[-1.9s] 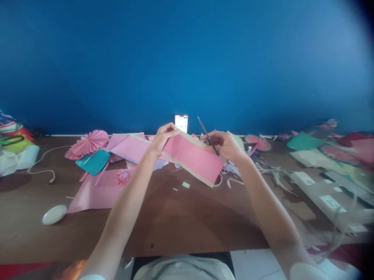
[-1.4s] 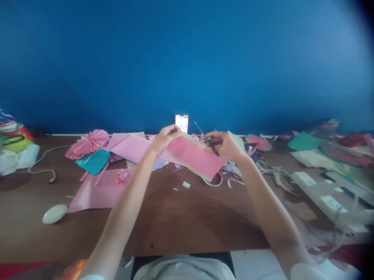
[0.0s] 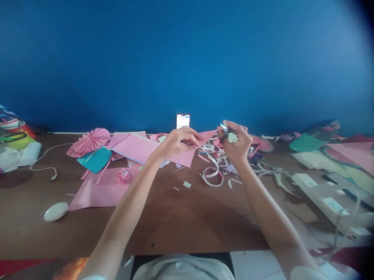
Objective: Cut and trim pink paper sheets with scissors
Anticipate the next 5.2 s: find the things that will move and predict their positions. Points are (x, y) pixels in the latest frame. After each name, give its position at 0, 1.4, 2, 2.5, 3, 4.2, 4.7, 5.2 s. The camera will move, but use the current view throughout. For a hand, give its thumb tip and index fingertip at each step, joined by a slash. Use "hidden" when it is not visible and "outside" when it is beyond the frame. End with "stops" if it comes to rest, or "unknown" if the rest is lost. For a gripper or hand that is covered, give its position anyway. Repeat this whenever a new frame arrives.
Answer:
pink paper sheet with pale green borders: (206, 137) (200, 153) (198, 155) (197, 155) (196, 155) (198, 157) stops
black-handled scissors: (225, 131) (205, 140) (204, 141) (203, 141) (203, 141) (202, 141) (205, 139) (206, 139)
left hand: (198, 147)/(200, 149) (193, 136)/(193, 135) (193, 136)/(192, 135) (192, 133)/(191, 133) (189, 132)/(189, 132) (194, 138)/(195, 136) (193, 136)/(193, 137) (190, 133)/(190, 135)
right hand: (221, 132)/(222, 123) (210, 148)/(205, 140) (210, 149)/(204, 143) (210, 149)/(203, 143) (208, 147)/(203, 144) (208, 147)/(201, 145) (210, 145)/(206, 143) (207, 149)/(202, 143)

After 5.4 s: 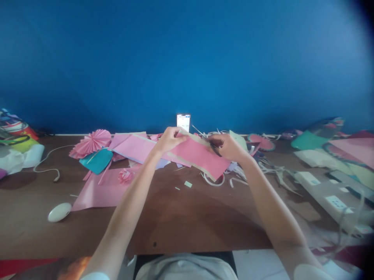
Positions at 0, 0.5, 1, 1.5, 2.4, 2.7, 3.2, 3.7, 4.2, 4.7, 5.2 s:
pink paper sheet with pale green borders: (200, 156) (196, 157) (197, 159) (198, 158) (198, 159) (200, 163) (201, 163) (202, 160) (196, 157) (199, 147) (191, 146)
black-handled scissors: (206, 138) (202, 142) (201, 143) (201, 143) (204, 139) (208, 137) (208, 137) (209, 135) (207, 137) (218, 129) (217, 132)
left hand: (192, 137)/(190, 137) (193, 141)/(194, 140) (195, 143)/(195, 142) (194, 144)/(196, 141) (191, 135)/(187, 144) (190, 134)/(192, 139) (188, 134)/(188, 137) (189, 134)/(186, 136) (184, 130)/(180, 134) (180, 135)/(180, 131) (180, 129)/(181, 132)
right hand: (209, 148)/(204, 142) (206, 149)/(200, 142) (208, 149)/(200, 143) (208, 148)/(201, 146) (204, 148)/(201, 134) (206, 148)/(202, 134) (206, 148)/(202, 133) (207, 147)/(203, 134) (206, 148)/(202, 138) (215, 142)/(212, 131) (215, 143)/(214, 132)

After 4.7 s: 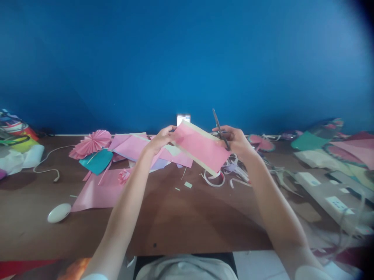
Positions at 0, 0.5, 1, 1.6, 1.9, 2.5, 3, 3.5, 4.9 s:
pink paper sheet with pale green borders: (200, 148) (192, 146) (188, 164) (186, 166) (188, 166) (187, 167) (188, 155) (187, 159) (189, 153)
black-handled scissors: (219, 129) (218, 132) (208, 132) (208, 132) (208, 132) (205, 135) (208, 132) (206, 136) (209, 133)
left hand: (181, 136)/(180, 132) (181, 130)/(182, 132) (198, 144)/(194, 149) (198, 150)/(196, 151) (198, 152)/(196, 153) (201, 147)/(199, 151) (192, 133)/(193, 136) (193, 135)/(197, 131) (190, 136)/(194, 133)
right hand: (216, 142)/(213, 131) (216, 143)/(215, 132) (207, 143)/(206, 130) (209, 145)/(206, 132) (206, 145)/(205, 132) (205, 144)/(202, 136) (216, 141)/(208, 132) (215, 145)/(206, 136) (213, 142)/(209, 135)

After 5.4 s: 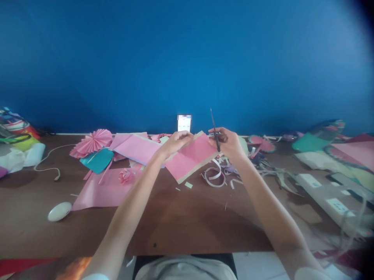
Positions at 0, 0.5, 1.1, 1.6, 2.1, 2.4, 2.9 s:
pink paper sheet with pale green borders: (191, 157) (195, 155) (202, 146) (198, 144) (193, 146) (195, 149) (194, 151)
black-handled scissors: (215, 131) (223, 128) (235, 127) (227, 129) (209, 134) (206, 137) (205, 138)
left hand: (194, 138)/(195, 139) (195, 145)/(196, 145) (184, 142)/(181, 145) (186, 140)/(184, 135) (187, 136)/(183, 132) (189, 139)/(189, 134) (190, 142)/(189, 137)
right hand: (209, 141)/(209, 133) (216, 138)/(216, 129) (227, 133)/(229, 125) (222, 137)/(223, 130) (218, 140)/(211, 131) (216, 143)/(207, 134) (215, 144)/(205, 136)

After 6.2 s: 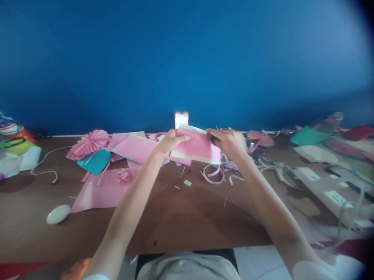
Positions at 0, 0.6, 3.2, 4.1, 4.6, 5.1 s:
pink paper sheet with pale green borders: (194, 147) (193, 147) (195, 147) (204, 160) stops
black-handled scissors: (207, 133) (205, 133) (210, 130) (216, 125) (203, 133) (205, 134)
right hand: (216, 137)/(207, 130) (215, 140)/(205, 131) (217, 138)/(209, 131) (209, 134)/(211, 127) (202, 144)/(200, 135) (203, 146)/(200, 134)

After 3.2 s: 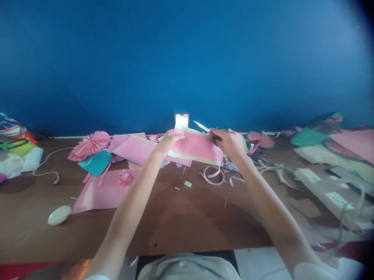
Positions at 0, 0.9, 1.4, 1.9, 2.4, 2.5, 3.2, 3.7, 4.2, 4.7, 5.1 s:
pink paper sheet with pale green borders: (195, 148) (205, 160) (206, 162) (204, 159) (206, 160) (208, 159) (200, 140) (211, 156) (208, 142) (193, 145) (195, 156)
black-handled scissors: (210, 131) (215, 127) (203, 134) (205, 135) (202, 135) (202, 136) (204, 139) (208, 131) (228, 123) (226, 123) (213, 128)
left hand: (185, 136)/(180, 133) (198, 146)/(196, 145) (196, 145)/(195, 147) (198, 144)/(198, 138) (195, 147)/(198, 135) (192, 144)/(195, 132) (191, 136)/(189, 140) (172, 129)/(170, 133) (192, 142)/(196, 143) (186, 138)/(183, 143) (188, 146)/(187, 145)
right hand: (217, 139)/(209, 132) (209, 135)/(210, 128) (202, 145)/(200, 137) (203, 147)/(200, 135) (204, 147)/(199, 136) (208, 145)/(201, 136) (213, 144)/(203, 133) (214, 142)/(208, 131) (219, 132)/(221, 122) (216, 132)/(222, 120) (210, 139)/(210, 131)

